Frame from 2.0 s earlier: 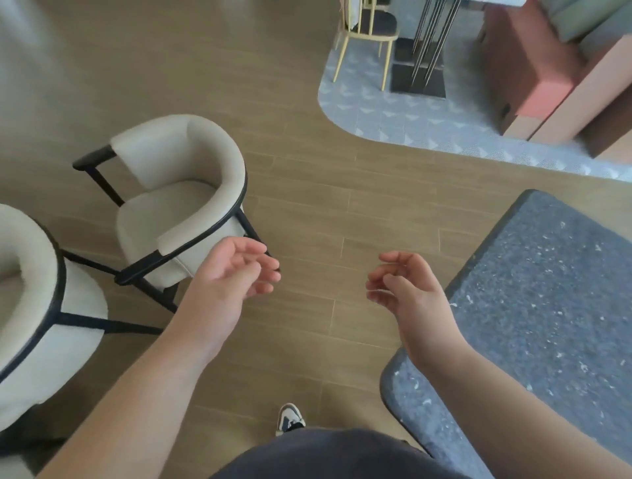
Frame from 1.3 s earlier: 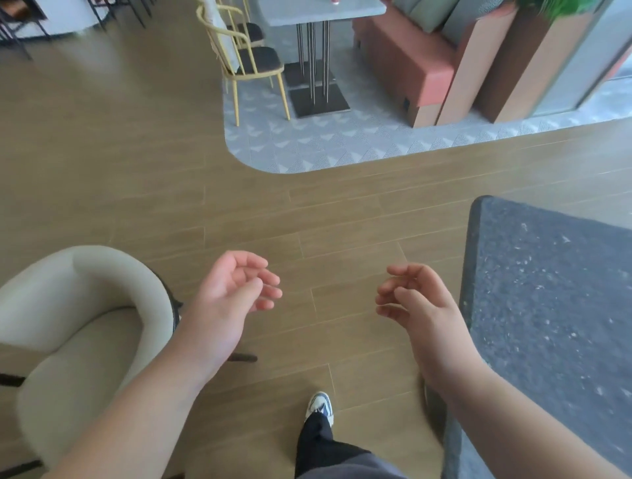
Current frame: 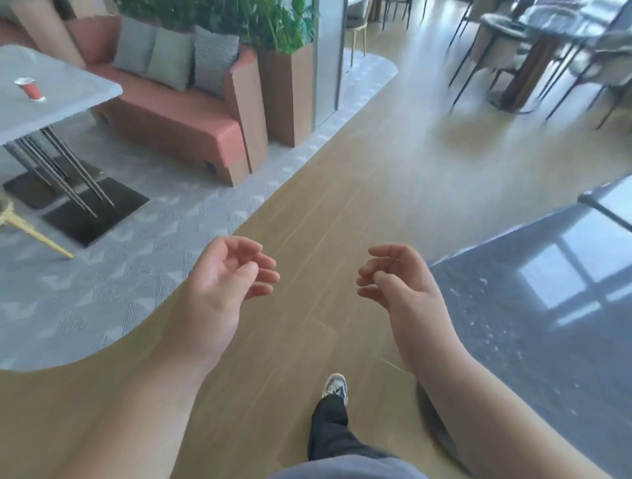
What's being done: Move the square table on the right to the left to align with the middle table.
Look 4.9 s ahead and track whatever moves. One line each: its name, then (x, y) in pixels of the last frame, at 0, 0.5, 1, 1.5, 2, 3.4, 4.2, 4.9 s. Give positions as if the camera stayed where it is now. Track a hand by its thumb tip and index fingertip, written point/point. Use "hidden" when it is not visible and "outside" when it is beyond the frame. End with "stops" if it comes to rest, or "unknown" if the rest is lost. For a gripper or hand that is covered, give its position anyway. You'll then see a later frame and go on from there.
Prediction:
left hand: (247, 266)/(259, 253) (335, 126)/(343, 122) (353, 62)/(359, 62) (424, 54)/(430, 55) (540, 67)/(547, 63) (582, 184)/(577, 192) (587, 214)/(575, 217) (580, 216)/(567, 225)
right hand: (380, 280)/(368, 255) (419, 155)/(414, 136) (406, 93)/(405, 79) (466, 81)/(469, 71) (575, 95)/(582, 85) (557, 193)/(564, 194) (551, 229)/(545, 234) (548, 228)/(547, 228)

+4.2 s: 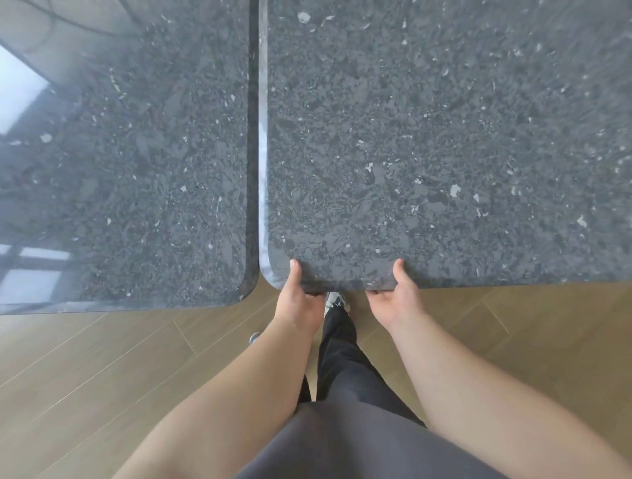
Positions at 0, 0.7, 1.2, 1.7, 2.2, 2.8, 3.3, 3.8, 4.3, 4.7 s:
left hand: (300, 256)/(312, 264) (300, 261)/(310, 263) (300, 266)/(308, 268) (318, 270)/(327, 275) (338, 260)/(351, 264) (329, 268)/(342, 274) (299, 263)/(310, 267) (300, 263)/(308, 268) (300, 267)/(308, 268) (300, 273)/(312, 276)
right hand: (392, 257)/(377, 261) (392, 262)/(381, 266) (393, 267)/(384, 270) (404, 269)/(392, 272) (443, 259)/(423, 258) (432, 267)/(418, 269) (395, 259)/(384, 259) (420, 264)/(410, 263) (418, 270)/(409, 270) (417, 275)/(408, 272)

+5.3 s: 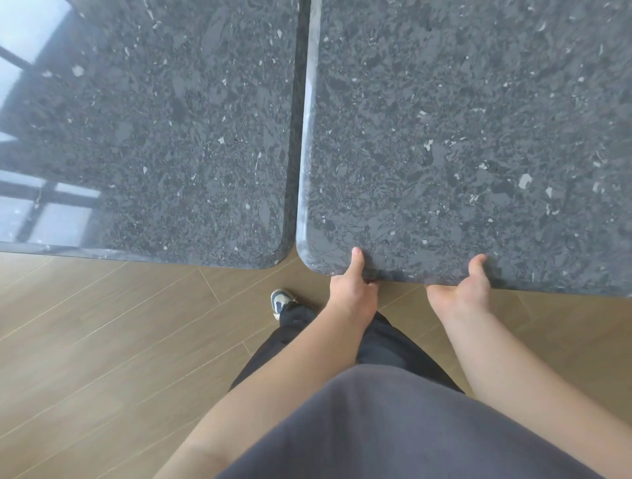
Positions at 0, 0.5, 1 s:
left hand: (361, 254)/(345, 255) (363, 248)/(365, 253) (345, 274)/(348, 274)
right hand: (479, 251)/(456, 245) (479, 248)/(453, 243) (440, 259)/(426, 263)

